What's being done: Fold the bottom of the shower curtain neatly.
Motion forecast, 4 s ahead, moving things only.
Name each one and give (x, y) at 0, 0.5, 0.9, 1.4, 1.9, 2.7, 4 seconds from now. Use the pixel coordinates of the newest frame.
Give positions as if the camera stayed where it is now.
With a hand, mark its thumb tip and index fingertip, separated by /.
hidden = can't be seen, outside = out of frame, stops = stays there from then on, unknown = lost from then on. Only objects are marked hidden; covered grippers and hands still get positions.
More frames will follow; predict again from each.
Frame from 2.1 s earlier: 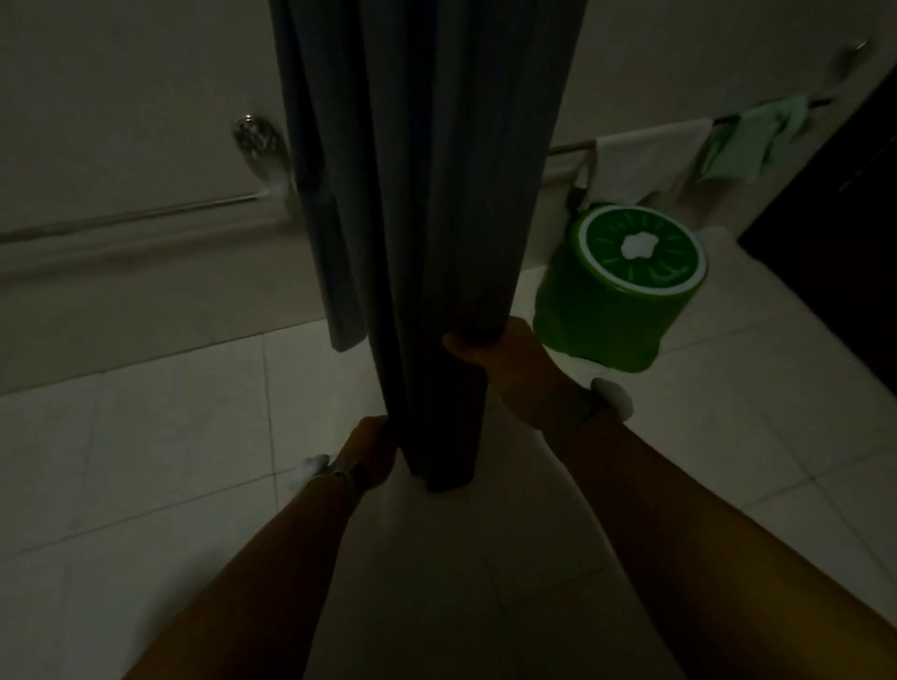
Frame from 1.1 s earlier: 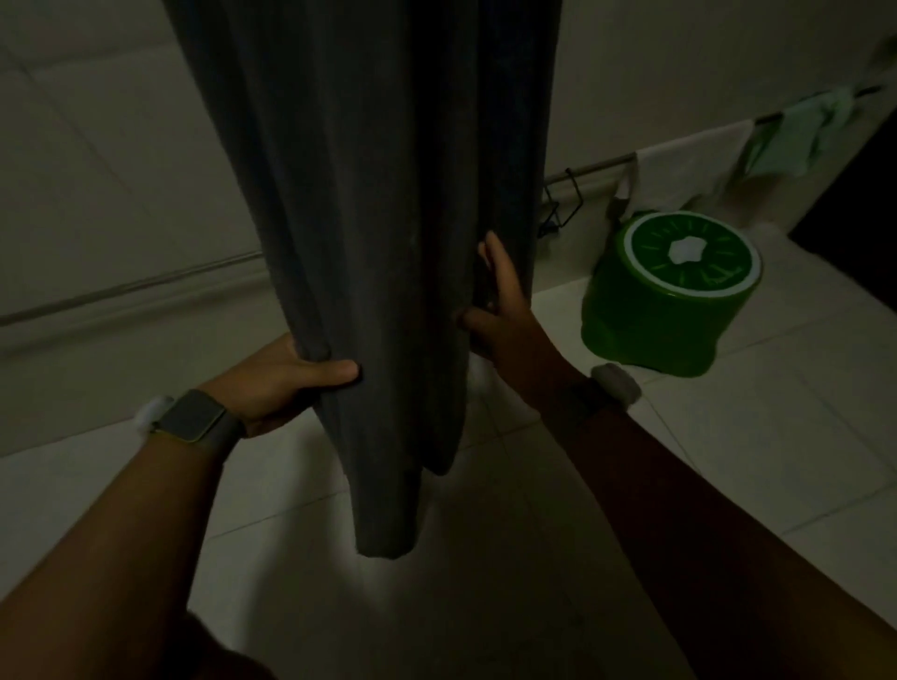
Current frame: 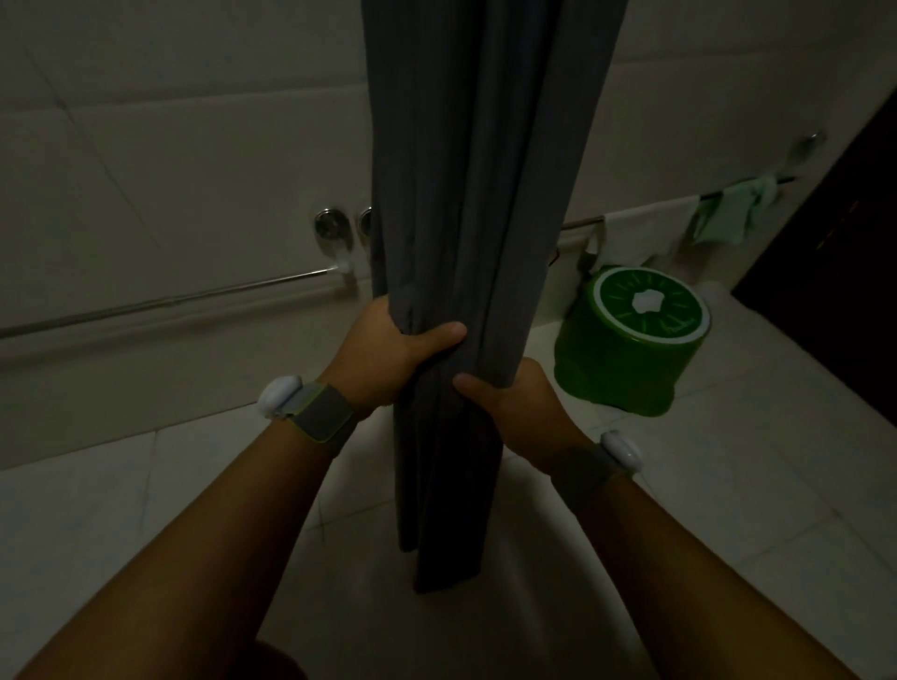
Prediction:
gray shower curtain: (474, 224) (501, 236) (515, 243) (533, 266) (474, 245) (452, 231) (400, 211)
left hand: (463, 332)/(453, 294) (422, 321)/(447, 332) (459, 429)/(472, 439) (519, 495)/(510, 461) (481, 381)/(470, 347) (457, 323)/(440, 278) (352, 337)/(354, 316)
right hand: (457, 372)/(460, 350) (485, 398)/(487, 388) (503, 438)/(510, 430) unknown

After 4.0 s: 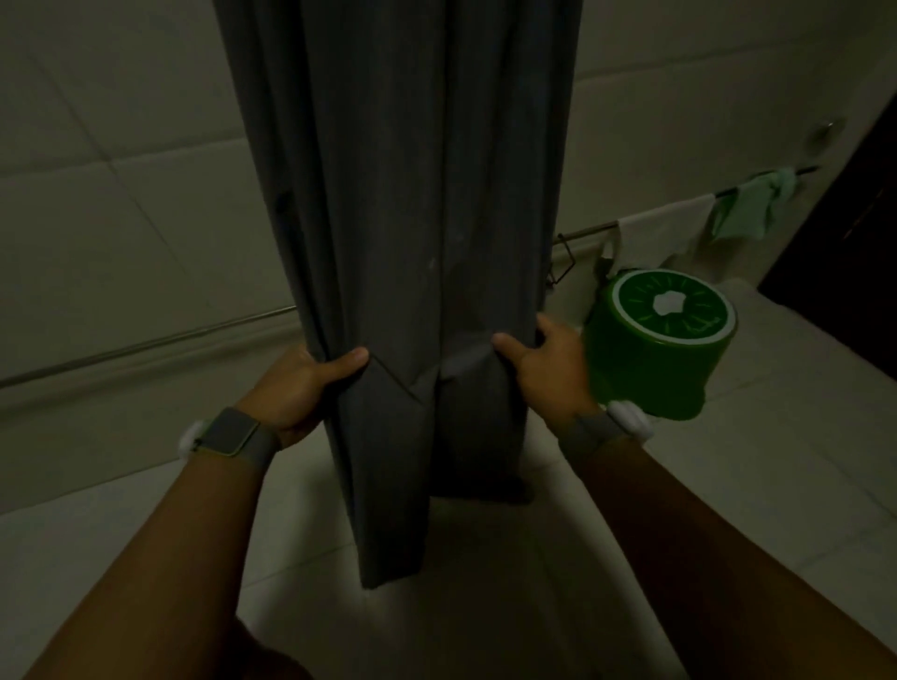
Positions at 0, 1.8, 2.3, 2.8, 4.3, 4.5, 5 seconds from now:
gray shower curtain: (418, 231) (433, 283) (435, 278) (439, 268) (608, 231) (607, 237) (596, 238)
left hand: (378, 355)/(379, 334) (374, 415)/(394, 387) (394, 422)/(423, 384) (416, 373)/(421, 356) (524, 356)/(467, 300) (548, 387)/(527, 324) (538, 364)/(524, 364)
right hand: (494, 330)/(505, 315) (542, 326)/(557, 297) unknown

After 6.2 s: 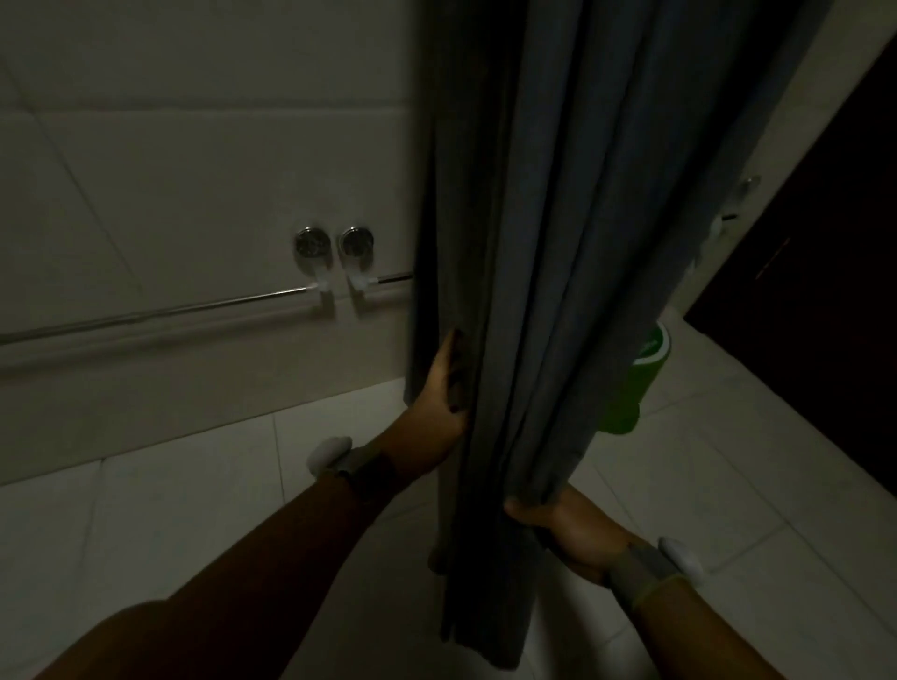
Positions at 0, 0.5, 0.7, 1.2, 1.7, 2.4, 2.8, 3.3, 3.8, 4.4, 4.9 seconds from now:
gray shower curtain: (561, 259) (542, 269) (536, 266) (504, 267) (461, 270) (378, 259) (392, 244) (456, 254) (489, 252) (470, 265) (460, 280)
left hand: (508, 398)/(457, 340) (450, 372)/(451, 381) (467, 370)/(476, 362) (468, 518)/(459, 496) (435, 455)/(431, 471) (349, 429)/(353, 447) (400, 436)/(390, 419) (454, 444)/(395, 357) (481, 437)/(473, 410) (459, 422)/(458, 412) (461, 443)/(421, 392)
right hand: (498, 503)/(492, 460) (491, 479)/(486, 462) (501, 461)/(496, 457) (481, 489)/(479, 496) (471, 548)/(476, 516) (452, 377)/(456, 381) (474, 375)/(419, 385) (461, 443)/(458, 417) (486, 424)/(476, 406) (470, 385)/(466, 376) (444, 501)/(445, 489)

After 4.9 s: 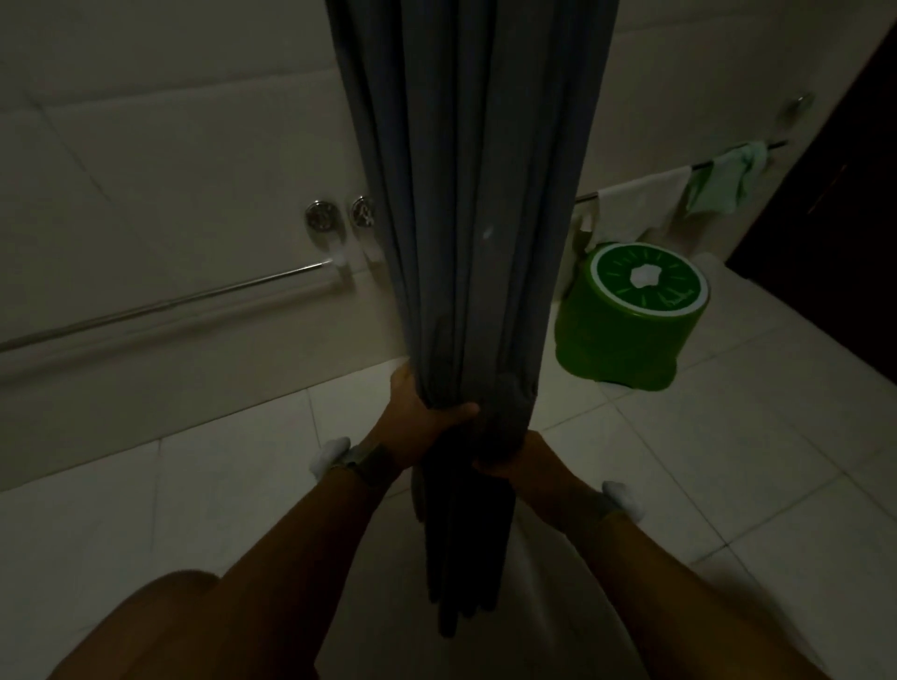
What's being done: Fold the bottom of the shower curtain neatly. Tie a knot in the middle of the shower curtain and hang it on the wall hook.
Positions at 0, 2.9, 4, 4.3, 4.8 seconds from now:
gray shower curtain: (474, 238) (423, 202) outside outside outside
left hand: (484, 404)/(443, 356) (436, 316)/(425, 295) (503, 272)/(494, 205) (469, 195)/(467, 194) (433, 220)/(464, 254)
right hand: (473, 461)/(473, 450) (514, 480)/(508, 469) (625, 151)/(623, 163) outside outside

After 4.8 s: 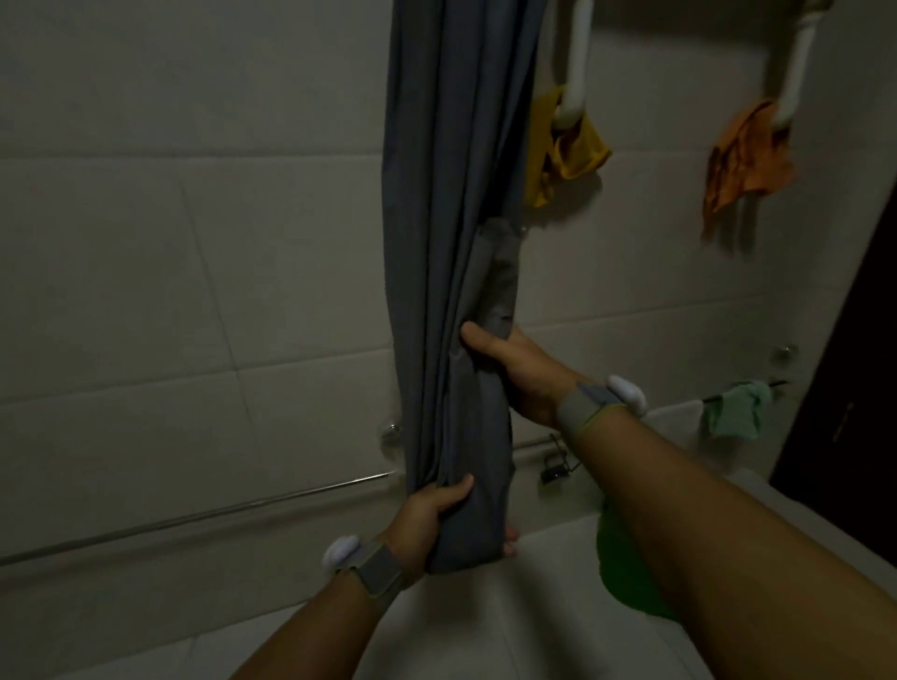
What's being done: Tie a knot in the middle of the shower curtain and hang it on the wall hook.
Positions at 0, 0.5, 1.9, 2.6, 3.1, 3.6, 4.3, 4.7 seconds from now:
gray shower curtain: (451, 252) (456, 243) (512, 214) (497, 107) outside outside outside outside
left hand: (488, 482)/(509, 505) (450, 390)/(377, 332) (542, 302)/(511, 301) (488, 211)/(466, 176) (561, 159)/(532, 88) (502, 68)/outside outside outside
right hand: (455, 328)/(456, 309) (440, 325)/(444, 316) (483, 427)/(492, 379) (532, 407)/(532, 396) (682, 7)/(687, 35) outside outside outside

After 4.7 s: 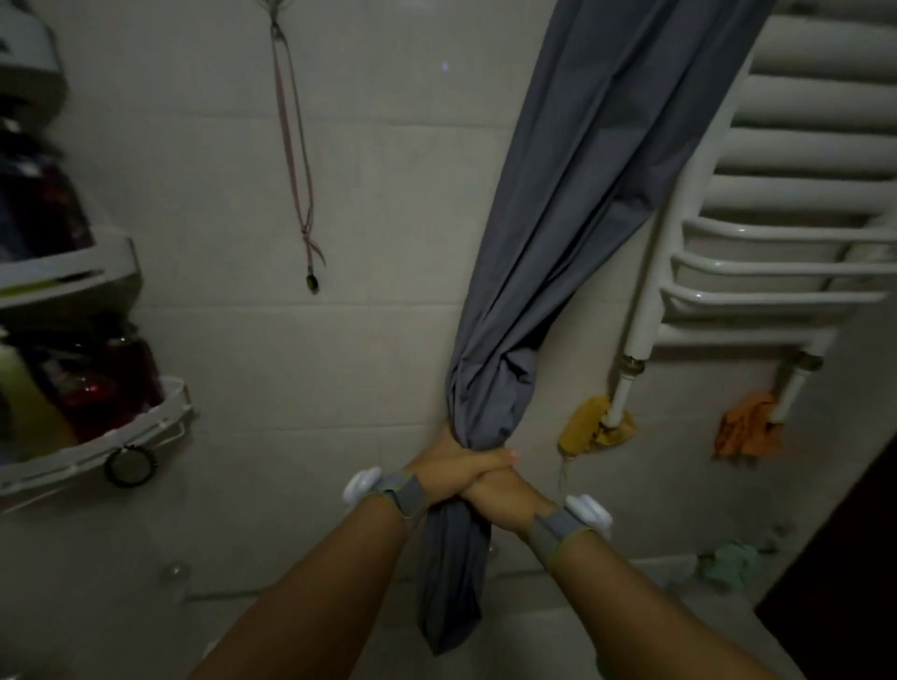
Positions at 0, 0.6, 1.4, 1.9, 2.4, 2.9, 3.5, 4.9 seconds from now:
gray shower curtain: (547, 259) (526, 230) (504, 119) (467, 84) (441, 85) (463, 74) (423, 67) (465, 180)
pink cord with pendant: (296, 161) (296, 161) (296, 161) (322, 185) (290, 88) (297, 110) (296, 114) (329, 251)
left hand: (516, 449)/(507, 412) (416, 428)/(408, 409) (273, 174)/(291, 154) (297, 175)/(292, 203) (256, 131)/(265, 107) (259, 69)/(251, 81) (258, 57)/(256, 57) (314, 206)/(311, 205)
right hand: (457, 474)/(447, 449) (436, 442)/(372, 381) (338, 187)/(336, 177) (349, 125)/(345, 108) (341, 134)/(335, 129) (285, 47)/(310, 56) (262, 27)/(271, 49) (314, 200)/(307, 199)

